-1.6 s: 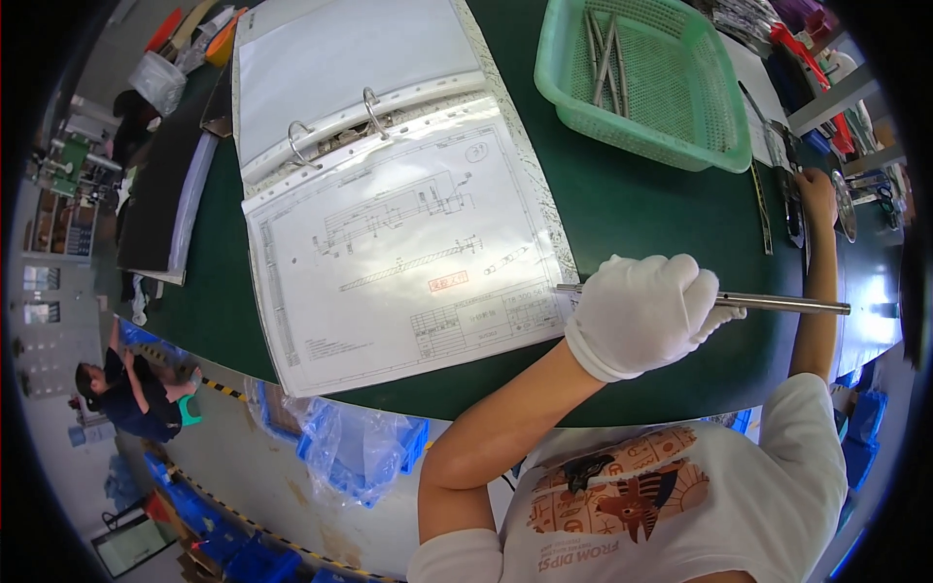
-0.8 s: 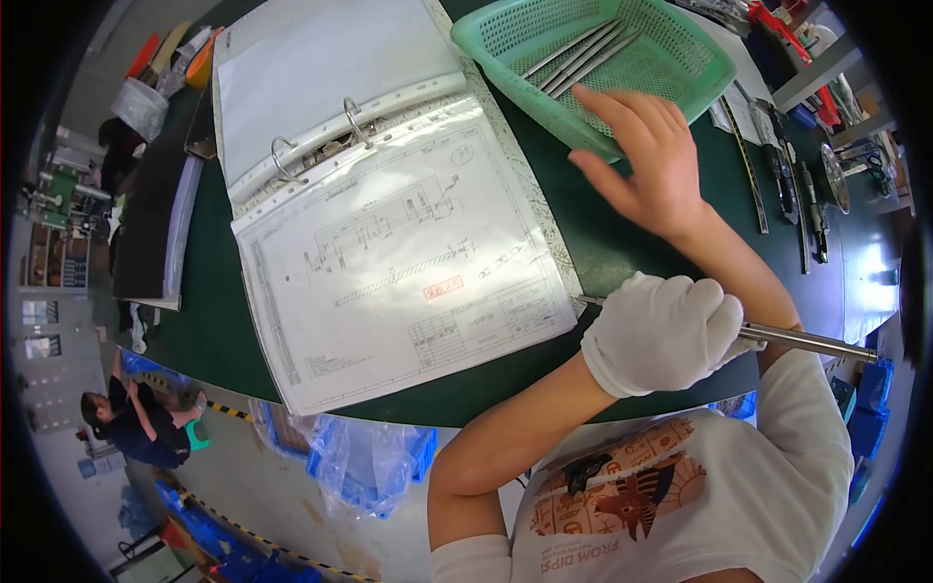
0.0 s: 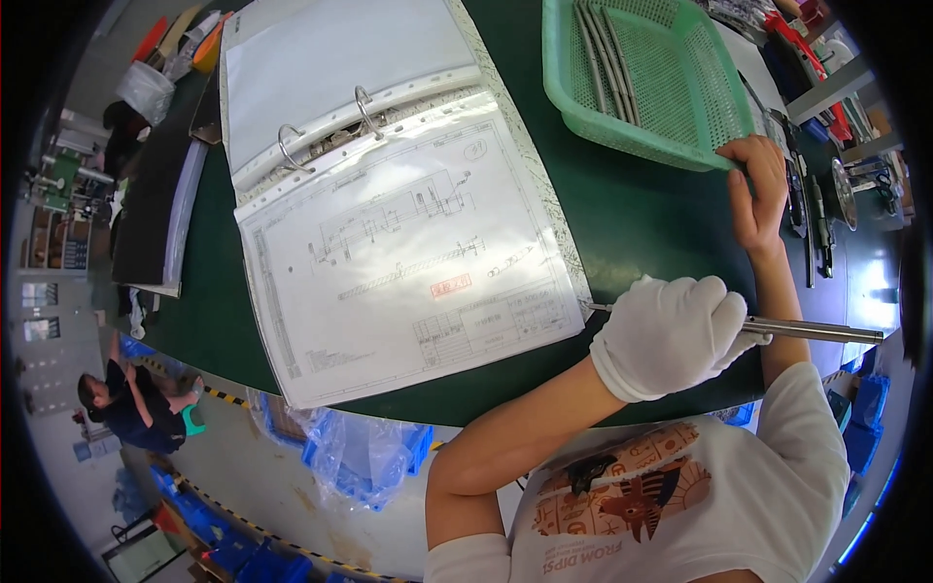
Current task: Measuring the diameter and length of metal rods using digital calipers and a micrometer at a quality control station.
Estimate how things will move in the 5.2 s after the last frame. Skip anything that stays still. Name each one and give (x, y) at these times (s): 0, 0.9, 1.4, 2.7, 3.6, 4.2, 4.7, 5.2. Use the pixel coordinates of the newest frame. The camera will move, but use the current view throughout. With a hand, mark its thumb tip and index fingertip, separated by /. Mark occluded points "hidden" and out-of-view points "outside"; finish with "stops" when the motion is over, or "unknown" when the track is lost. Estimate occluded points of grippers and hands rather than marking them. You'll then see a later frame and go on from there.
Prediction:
steel rod: (741, 324) (734, 322) (733, 325) (731, 317) (728, 313) (726, 311) (702, 217) (688, 236)
right hand: (733, 176)/(732, 156) (727, 176)/(725, 153) (727, 175)/(725, 153) (731, 173)/(727, 152) (731, 174)/(726, 152) (730, 172)/(725, 153) (732, 170)/(728, 151) (822, 203)/(805, 197)

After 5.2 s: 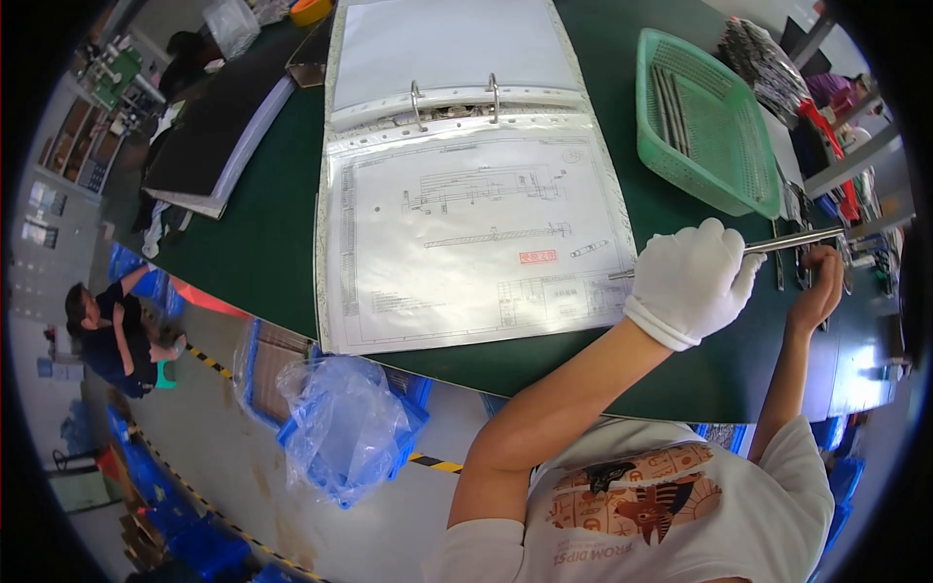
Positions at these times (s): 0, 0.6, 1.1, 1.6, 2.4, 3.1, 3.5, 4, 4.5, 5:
steel rod: (736, 251) (715, 277) (758, 318) (761, 270) (702, 239) (682, 269) (692, 286) (703, 297) (708, 297) (659, 286)
digital micrometer with silver thimble: (823, 291) (823, 291) (812, 278) (818, 296) (858, 324) (771, 299) (758, 302) (745, 305) (749, 308) (772, 310)
left hand: (751, 260)/(726, 259) (695, 296)/(700, 271) (768, 340)/(757, 318) (773, 265)/(751, 284) (726, 188)/(709, 245) (696, 240)/(705, 288) (700, 262)/(697, 303) (717, 293)/(699, 316) (723, 307)/(703, 320) (731, 291)/(728, 305)
right hand: (828, 256)/(814, 251) (814, 313)/(805, 322) (813, 301)/(816, 300) (818, 318)/(828, 306) (872, 316)/(865, 295) (796, 268)/(757, 283) (782, 266)/(741, 291) (762, 267)/(733, 294) (764, 270)/(736, 296) (784, 292)/(767, 284)

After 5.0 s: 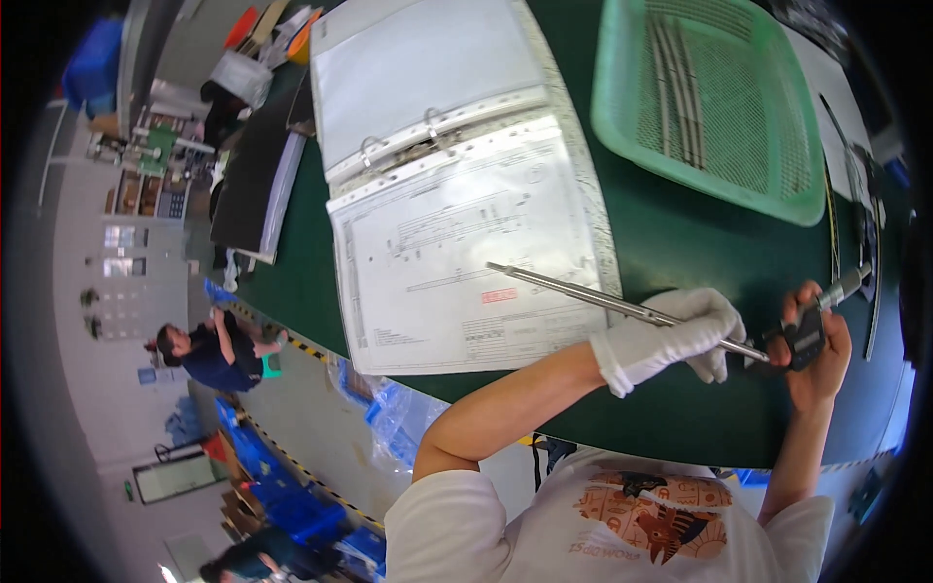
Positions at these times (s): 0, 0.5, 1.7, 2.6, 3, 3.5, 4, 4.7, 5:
steel rod: (634, 309) (645, 293) (649, 279) (653, 304) (637, 285) (644, 280) (637, 310) (634, 321) (631, 319)
digital micrometer with silver thimble: (806, 329) (808, 321) (799, 305) (780, 319) (785, 312) (793, 316) stops
left hand: (726, 320)/(728, 332) (744, 322)/(741, 332) (729, 304)/(747, 330) (701, 299)/(718, 308) (716, 306)/(722, 297) (727, 320)/(728, 304) (729, 353)/(732, 342) (728, 362)/(731, 352) (727, 348)/(730, 351)
right hand: (825, 307)/(805, 293) (833, 278)/(803, 291) (829, 262)/(791, 270) (800, 293)/(767, 294) (803, 281)/(775, 275) (815, 287)/(789, 277) (821, 293)/(797, 286) (823, 301)/(799, 294) (810, 316)/(796, 293)

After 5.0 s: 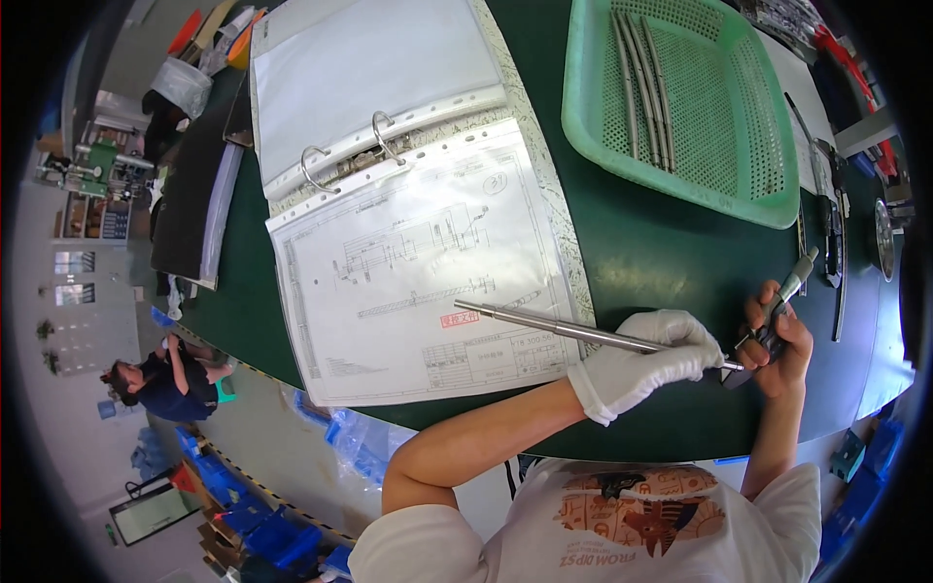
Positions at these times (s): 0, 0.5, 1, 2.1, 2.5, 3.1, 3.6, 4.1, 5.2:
steel rod: (602, 337) (608, 332) (611, 336) (605, 337) (606, 338) (608, 330) (608, 301) (640, 294) (647, 317)
digital micrometer with silver thimble: (770, 324) (768, 324) (765, 326) (768, 326) (766, 327) (771, 324) (725, 332) (754, 318) (750, 335)
left hand: (706, 359)/(707, 361) (702, 327)/(714, 334) (706, 329)/(714, 338) (700, 331)/(706, 336) (701, 330)/(706, 335) (713, 332)/(714, 333) (641, 307)/(646, 299) (655, 297)/(666, 297) (666, 326)/(665, 327)
right hand: (785, 317)/(768, 294) (774, 330)/(767, 301) (771, 336)/(766, 306) (762, 344)/(758, 313) (762, 347)/(758, 313) (763, 342)/(762, 311) (704, 350)/(705, 328) (790, 268)/(740, 297) (781, 282)/(732, 318)

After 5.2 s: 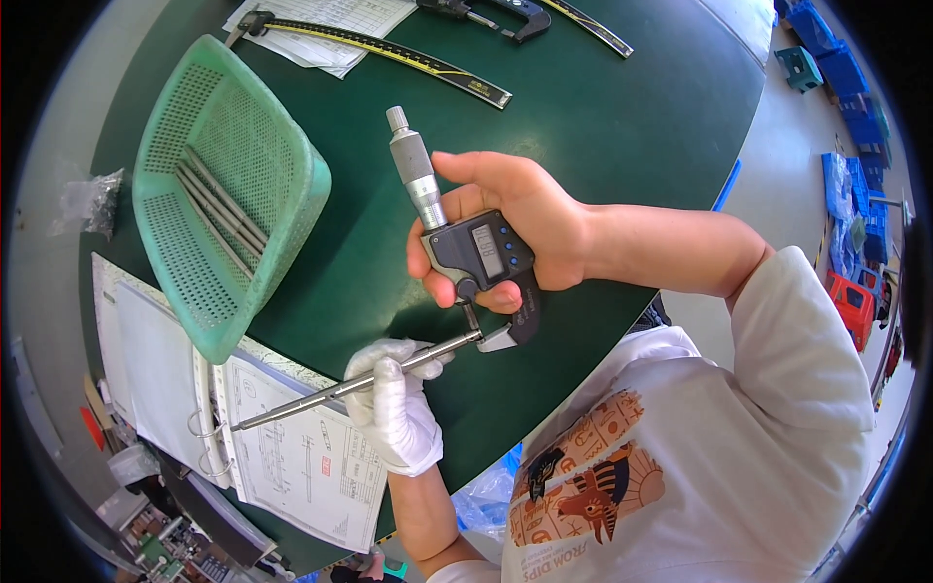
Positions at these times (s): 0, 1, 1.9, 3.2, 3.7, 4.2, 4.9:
steel rod: (360, 382) (362, 385) (361, 386) (367, 387) (369, 386) (374, 386) (380, 385)
digital micrometer with silver thimble: (469, 251) (468, 261) (468, 265) (469, 272) stops
left hand: (384, 363)/(398, 350) (389, 369)/(401, 358) (392, 366)/(400, 355) (401, 371)/(410, 357) (407, 369)/(415, 355) (411, 370)/(413, 354) (424, 368)/(428, 353)
right hand: (439, 159)/(426, 274) (423, 178)/(433, 294) (436, 178)/(423, 294) (430, 180)/(421, 305) (431, 174)/(419, 305) (428, 184)/(423, 312) (426, 194)/(422, 310)

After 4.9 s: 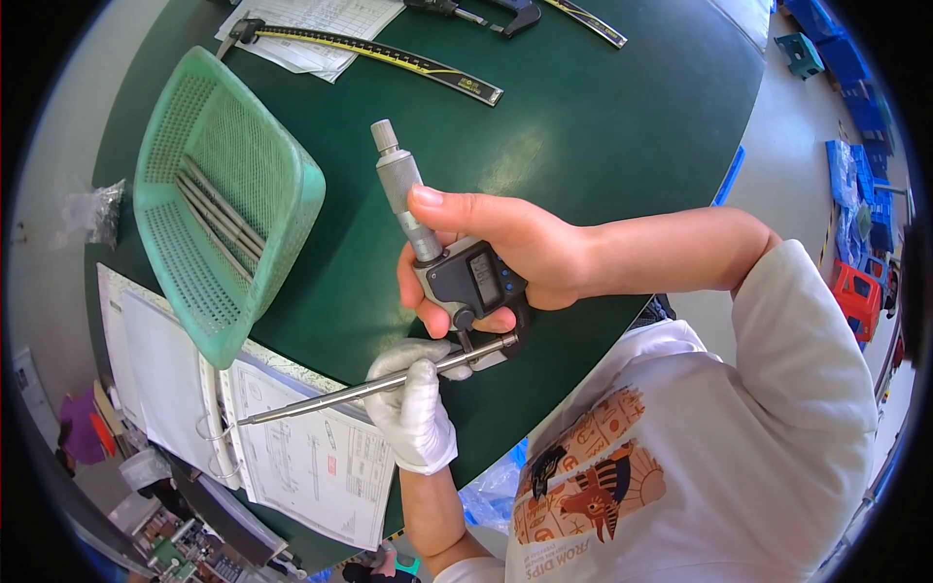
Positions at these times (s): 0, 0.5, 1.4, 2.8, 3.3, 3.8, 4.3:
steel rod: (380, 383) (375, 379) (341, 383) (326, 401) (378, 381) stops
digital micrometer with silver thimble: (461, 271) (473, 265) (519, 190) (485, 245) (473, 262) (467, 273) (468, 273)
left hand: (423, 365)/(427, 350) (450, 347)/(456, 331) (341, 393)/(419, 347) (253, 404)/(282, 417) (326, 362)/(331, 387) stops
right hand: (417, 192)/(419, 308) (449, 160)/(438, 288) (498, 89)/(488, 208) (468, 122)/(440, 253) (446, 154)/(425, 281) (431, 180)/(422, 298) (425, 190)/(430, 300)

